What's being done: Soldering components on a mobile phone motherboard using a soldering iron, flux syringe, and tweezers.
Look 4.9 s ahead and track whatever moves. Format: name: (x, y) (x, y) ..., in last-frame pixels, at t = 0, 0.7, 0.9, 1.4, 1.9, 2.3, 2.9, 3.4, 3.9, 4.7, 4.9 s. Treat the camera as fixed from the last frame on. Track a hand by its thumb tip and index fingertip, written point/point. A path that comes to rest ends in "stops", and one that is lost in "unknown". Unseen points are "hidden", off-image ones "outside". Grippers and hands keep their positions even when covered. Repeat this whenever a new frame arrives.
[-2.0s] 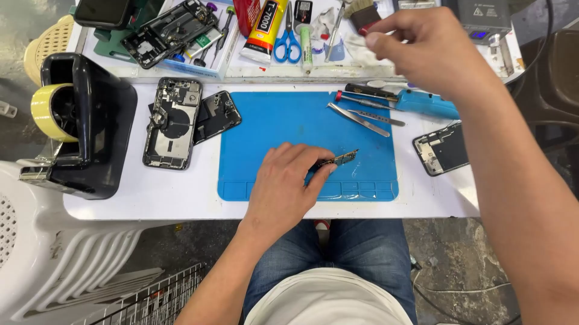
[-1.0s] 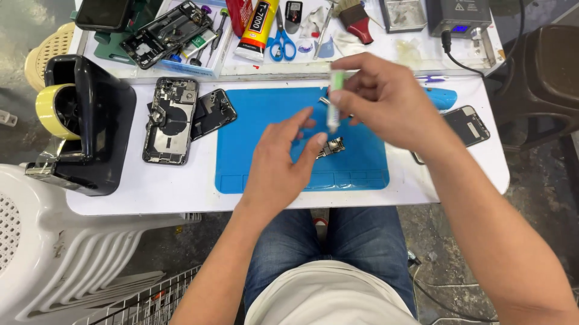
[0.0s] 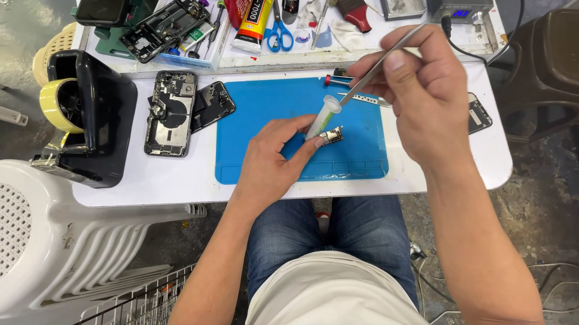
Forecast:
small phone motherboard: (327, 137) (330, 138) (325, 138) (322, 142) (327, 138) (334, 144) (322, 149) (321, 150) (322, 150) (328, 148) (328, 148)
flux syringe with green label: (322, 119) (323, 114) (337, 115) (355, 118) (383, 110) (389, 110) (354, 127) (349, 130) (351, 130) (364, 124) (366, 123)
plain curved steel tweezers: (380, 65) (338, 77) (358, 79) (387, 90) (425, 80) (429, 84) (389, 100) (382, 104) (384, 105) (398, 100) (400, 99)
left hand: (321, 142)/(320, 119) (323, 139)/(321, 115) (337, 142)/(338, 118) (349, 143)/(347, 119) (324, 143)/(318, 129) (327, 150)/(327, 147) stops
right hand: (390, 58)/(386, 51) (328, 114)/(344, 49) (345, 111)/(380, 46) (359, 117)/(405, 63) (398, 101)/(451, 59) (406, 102)/(453, 61) (363, 123)/(415, 80) (355, 127)/(404, 85) (357, 130)/(403, 88) (372, 122)/(420, 85) (374, 120)/(422, 85)

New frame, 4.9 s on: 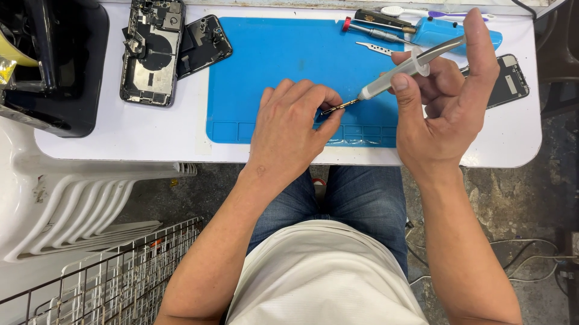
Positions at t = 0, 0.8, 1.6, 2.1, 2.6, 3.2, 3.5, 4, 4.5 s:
flux syringe with green label: (392, 79) (385, 81) (416, 69) (406, 33) (386, 26) outside outside outside hidden
plain curved steel tweezers: (440, 50) (429, 56) (470, 33) outside (396, 18) (358, 48) stops
right hand: (402, 75)/(477, 29) (391, 79)/(464, 32) (440, 57)/(520, 10) (425, 7)/outside (376, 9)/outside outside outside outside (382, 138)/(405, 132)

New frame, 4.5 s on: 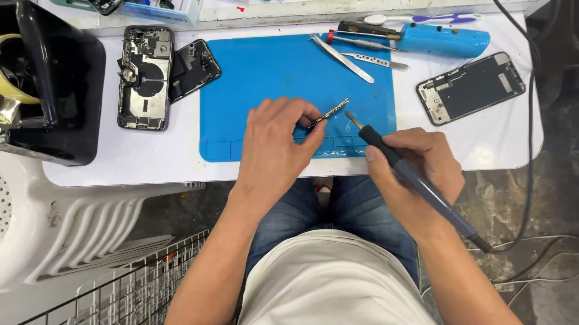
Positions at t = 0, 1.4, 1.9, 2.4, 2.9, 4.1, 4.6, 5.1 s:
grey corded soldering iron: (416, 181) (412, 178) (406, 178) (402, 178) (401, 178) (405, 176) (409, 173) (411, 171)
right hand: (373, 148)/(395, 141) (373, 138)/(386, 142) (368, 139)/(381, 145) (363, 143)/(377, 148) (362, 144)/(377, 148) (366, 138)/(380, 141) (370, 132)/(382, 138) (374, 129)/(384, 136)

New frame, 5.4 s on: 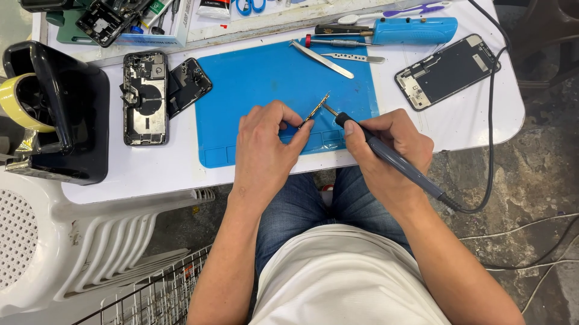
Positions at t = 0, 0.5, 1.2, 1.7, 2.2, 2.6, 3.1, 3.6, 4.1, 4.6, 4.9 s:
right hand: (352, 121)/(364, 126) (356, 118)/(367, 123) (355, 118)/(367, 123) (350, 125)/(363, 130) (345, 131)/(356, 134) (343, 134)/(356, 135) (347, 129)/(359, 134) (342, 135)/(356, 136) (341, 135)/(355, 136) (345, 133)/(357, 136) (346, 132)/(357, 134)

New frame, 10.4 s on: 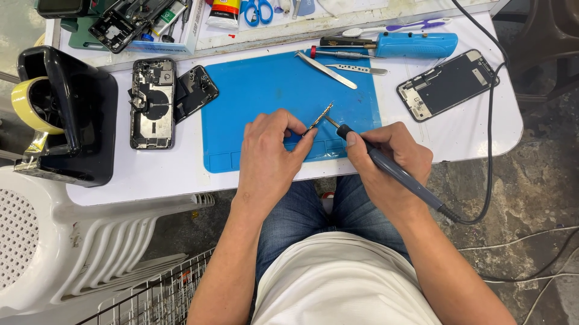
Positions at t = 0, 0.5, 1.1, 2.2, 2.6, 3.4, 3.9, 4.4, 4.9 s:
grey corded soldering iron: (390, 167) (391, 162) (391, 163) (392, 162) (392, 163) (393, 162) (417, 155) (392, 130) (397, 121)
left hand: (314, 134)/(305, 135) (314, 134)/(304, 135) (314, 134)/(304, 136) (314, 134)/(304, 137) (314, 134)/(304, 136) (314, 134)/(304, 136) (316, 131)/(304, 126) (316, 135)/(295, 108) (324, 140)/(308, 119)
right hand: (355, 132)/(365, 137) (356, 129)/(366, 134) (355, 128)/(366, 134) (359, 125)/(366, 130) (358, 125)/(365, 131) (359, 126)/(366, 132) (396, 122)/(402, 103) (340, 112)/(353, 95) (349, 103)/(358, 88)

